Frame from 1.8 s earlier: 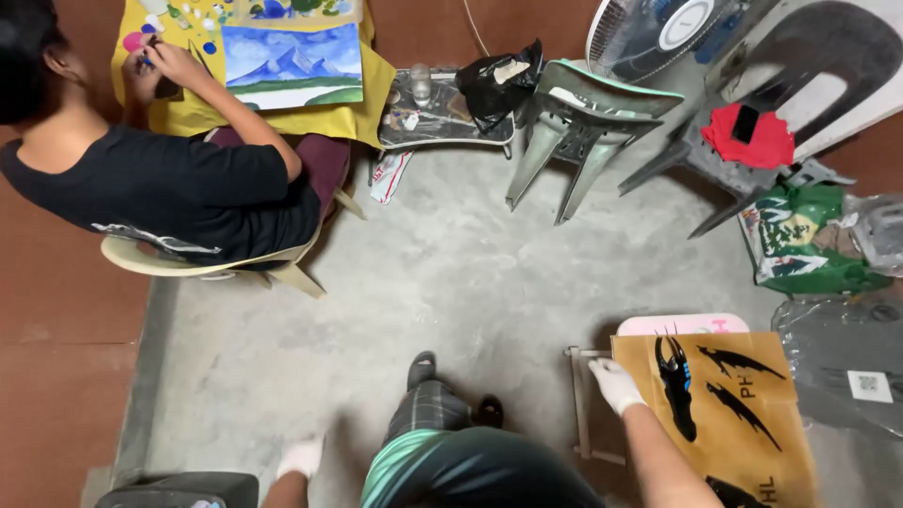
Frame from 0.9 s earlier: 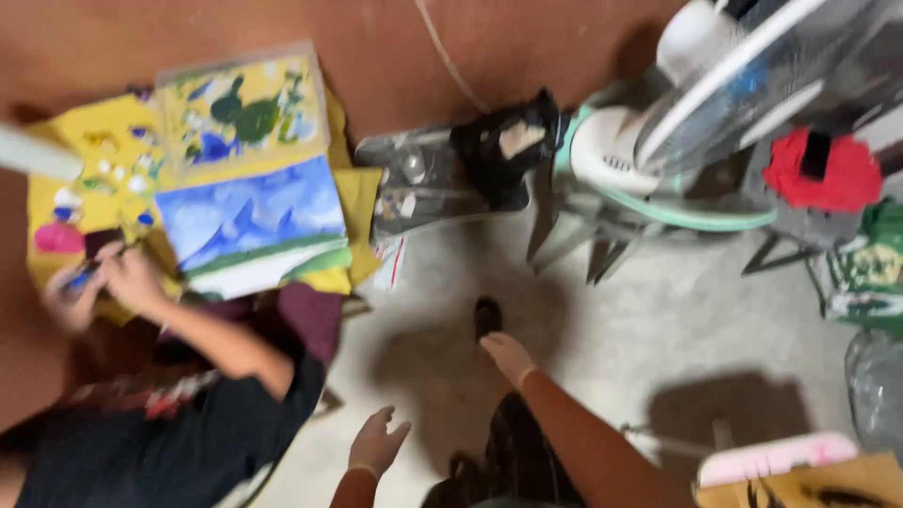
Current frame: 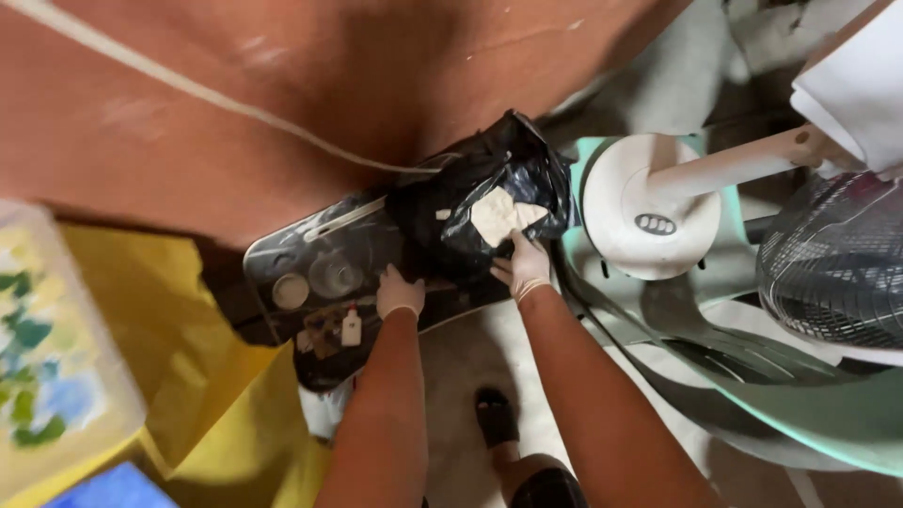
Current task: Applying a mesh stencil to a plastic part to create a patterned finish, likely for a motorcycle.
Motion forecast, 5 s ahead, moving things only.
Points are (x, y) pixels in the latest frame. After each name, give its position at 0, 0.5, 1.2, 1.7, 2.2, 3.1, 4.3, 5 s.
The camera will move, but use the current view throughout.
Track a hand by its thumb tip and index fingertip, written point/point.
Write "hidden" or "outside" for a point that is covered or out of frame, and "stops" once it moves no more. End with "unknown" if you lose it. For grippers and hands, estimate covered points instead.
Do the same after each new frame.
paint-stained corrugated cardboard block: hidden hidden (451, 457) outside outside outside outside outside
left hand: (419, 281)/(389, 269) (435, 278)/(411, 283) outside/(425, 503) outside outside outside outside outside
right hand: (509, 228)/(524, 235) (515, 234)/(521, 237) (520, 364)/(518, 354) outside outside outside outside outside

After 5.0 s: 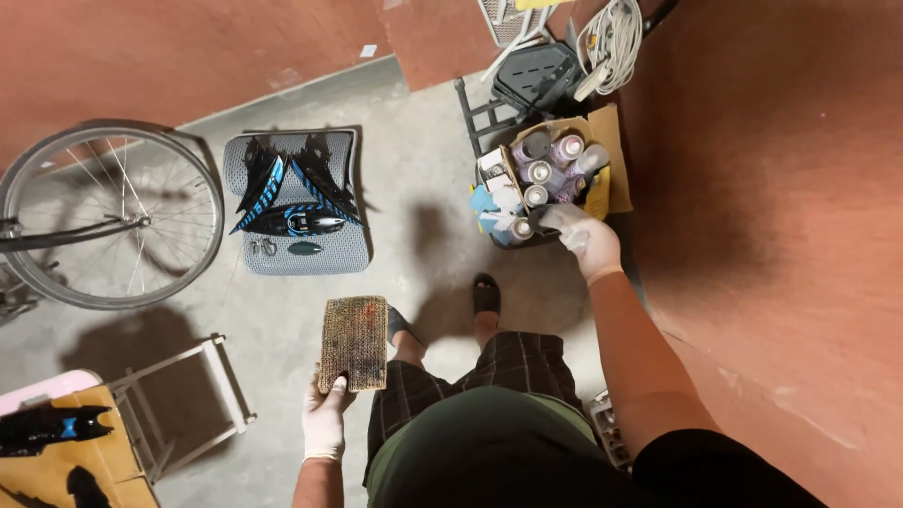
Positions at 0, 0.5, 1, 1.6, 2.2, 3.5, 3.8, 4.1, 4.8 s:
paint-stained corrugated cardboard block: (354, 343) (343, 387) (347, 423) (295, 229) (347, 220) (407, 242) (402, 250) (384, 258) (448, 281)
clear plastic bag of clip sticks: (559, 219) (503, 164) (476, 200) (410, 288) (414, 257) (407, 308) (414, 311) (408, 315) (444, 307)
left hand: (340, 382)/(326, 368) (335, 430)/(327, 412) (345, 463)/(344, 451) (350, 300)/(319, 270) (383, 283)/(367, 269) (416, 309)/(410, 308) (410, 317)/(408, 323) (407, 326)/(402, 332) (448, 333)/(426, 332)
right hand: (571, 231)/(562, 223) (494, 189)/(497, 187) (474, 202)/(475, 200) (453, 276)/(441, 265) (434, 258)/(431, 238) (416, 322)/(407, 307) (425, 304)/(416, 299) (428, 303)/(414, 300) (491, 285)/(463, 300)

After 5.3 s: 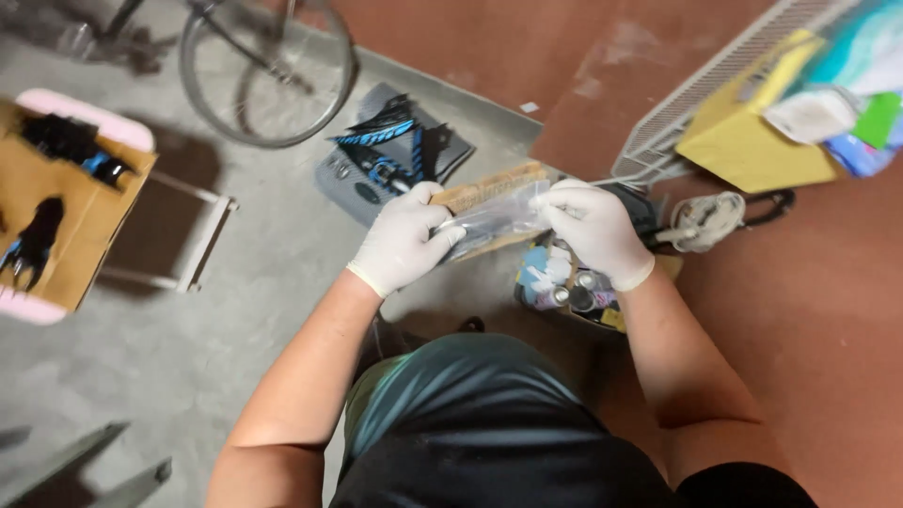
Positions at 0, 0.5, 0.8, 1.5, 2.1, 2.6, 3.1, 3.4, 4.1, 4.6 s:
paint-stained corrugated cardboard block: (491, 206) (267, 178) (156, 198) (58, 232) (76, 188) (91, 139) (88, 110) (92, 116) (34, 110) (20, 95)
clear plastic bag of clip sticks: (497, 217) (292, 191) (189, 188) (113, 238) (81, 215) (64, 150) (107, 125) (117, 131) (83, 122) (74, 113)
thin black alligator clip sticks: hidden hidden hidden hidden hidden hidden outside outside (74, 43) (75, 43)
left hand: (459, 235)/(445, 237) (252, 216)/(235, 219) (143, 220)/(135, 227) (39, 245)/(58, 259) (45, 213)/(52, 224) (65, 188)/(73, 193) (69, 175)/(76, 171) (74, 177)/(82, 174) (40, 165)/(43, 172) (34, 154)/(45, 163)
right hand: (545, 211)/(538, 208) (322, 167)/(301, 173) (211, 182)/(190, 180) (129, 226)/(114, 222) (90, 153)/(66, 147) outside outside outside (62, 74)/(65, 87) (61, 69)/(53, 70)

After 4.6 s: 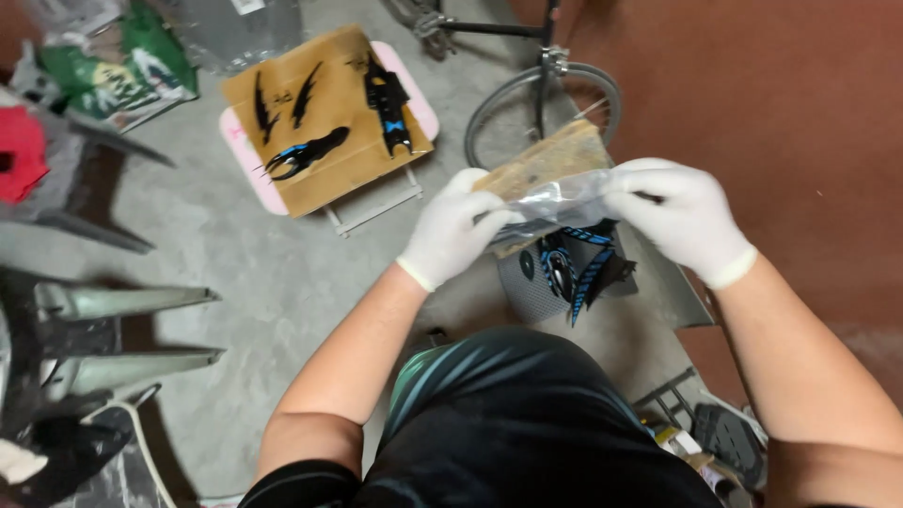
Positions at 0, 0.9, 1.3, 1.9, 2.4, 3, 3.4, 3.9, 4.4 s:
paint-stained corrugated cardboard block: (547, 176) (573, 221) (594, 262) (595, 358) (599, 382) (598, 379) (615, 390) (638, 385) (512, 348)
clear plastic bag of clip sticks: (557, 202) (573, 244) (656, 403) outside outside outside hidden hidden hidden
thin black alligator clip sticks: (646, 196) (656, 248) (692, 445) hidden hidden hidden hidden hidden (597, 360)
left hand: (515, 215)/(509, 219) (533, 247)/(538, 245) (557, 263)/(565, 261) (563, 366)/(570, 361) (568, 398)/(576, 391) (567, 397)/(572, 389) (585, 407)/(592, 395) (591, 408)/(577, 358) (470, 360)/(466, 321)
right hand: (609, 195)/(605, 193) (633, 238)/(632, 253) (693, 428)/(676, 431) outside outside outside outside (745, 406)/(731, 395) (563, 350)/(559, 324)

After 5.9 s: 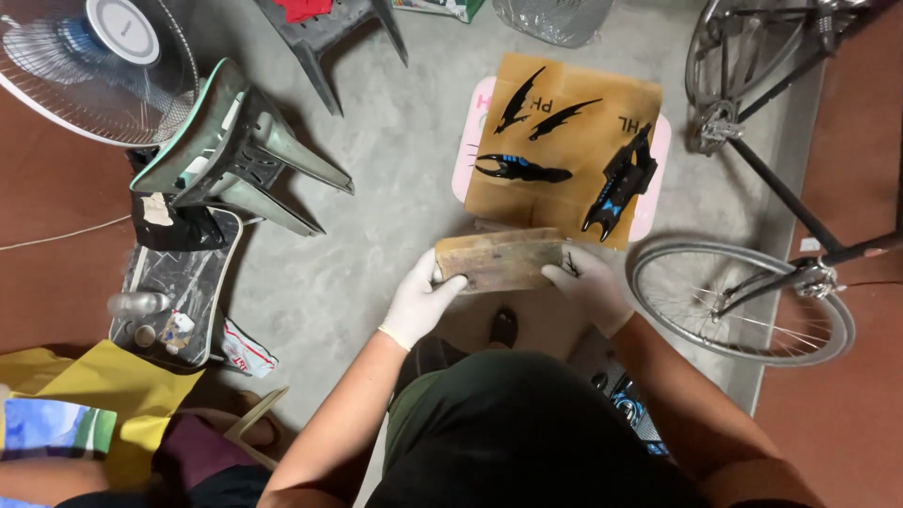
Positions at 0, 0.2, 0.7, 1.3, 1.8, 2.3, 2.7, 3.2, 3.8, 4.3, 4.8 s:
paint-stained corrugated cardboard block: (499, 261) (493, 240) (473, 207) (459, 194) (438, 154) (562, 155) (693, 125) (708, 81) (695, 72) (670, 84) (604, 114)
thin black alligator clip sticks: (570, 264) (561, 244) (538, 231) (521, 232) (517, 234) (565, 221) (674, 194) (687, 148) (676, 136) (663, 150) (638, 181)
left hand: (468, 282)/(455, 250) (457, 260)/(441, 235) (440, 212)/(428, 195) (425, 186)/(421, 169) (410, 181)/(410, 163) (519, 181)/(509, 154) (530, 156)/(524, 147) (528, 148)/(521, 145) (485, 148)/(473, 149) (512, 134)/(503, 135) (574, 124)/(565, 119)
right hand: (537, 260)/(547, 254) (540, 256)/(549, 243) (515, 230)/(527, 212) (501, 223)/(516, 214) (498, 213)/(509, 202) (575, 182)/(576, 189) (704, 149)/(700, 165) (720, 101)/(727, 116) (706, 89)/(716, 102) (681, 103)/(687, 112) (654, 143)/(651, 148)

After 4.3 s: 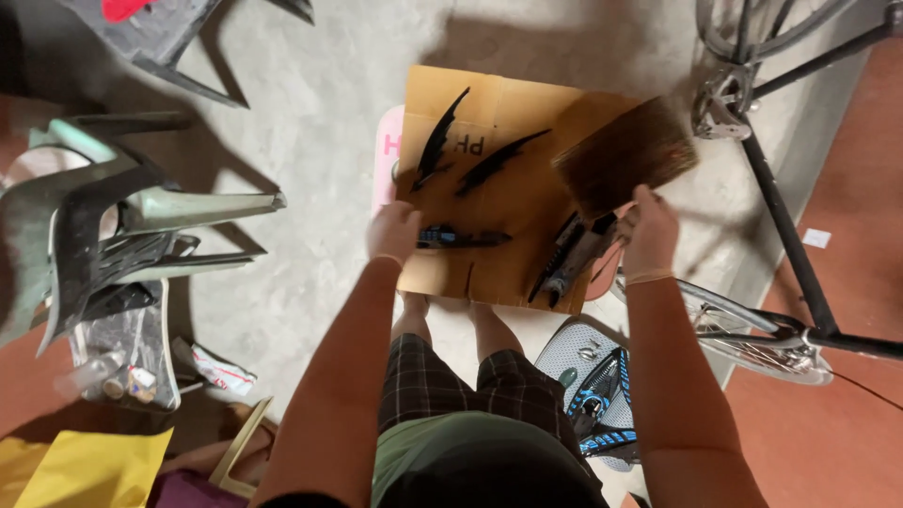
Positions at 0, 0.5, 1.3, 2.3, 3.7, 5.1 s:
paint-stained corrugated cardboard block: (625, 158) (536, 192) (608, 89) (606, 111) (602, 127) (602, 127)
thin black alligator clip sticks: (608, 260) (576, 293) (636, 362) (624, 365) (602, 368) (579, 327)
left hand: (421, 216)/(414, 209) (498, 206)/(490, 189) (569, 66)/(582, 48) (574, 84)/(580, 70) (553, 183)/(552, 171) (551, 231)/(552, 239)
right hand: (639, 188)/(643, 209) (599, 242)/(598, 238) (665, 319)/(657, 310) (657, 330)/(649, 325) (614, 330)/(614, 308) (596, 286)/(582, 285)

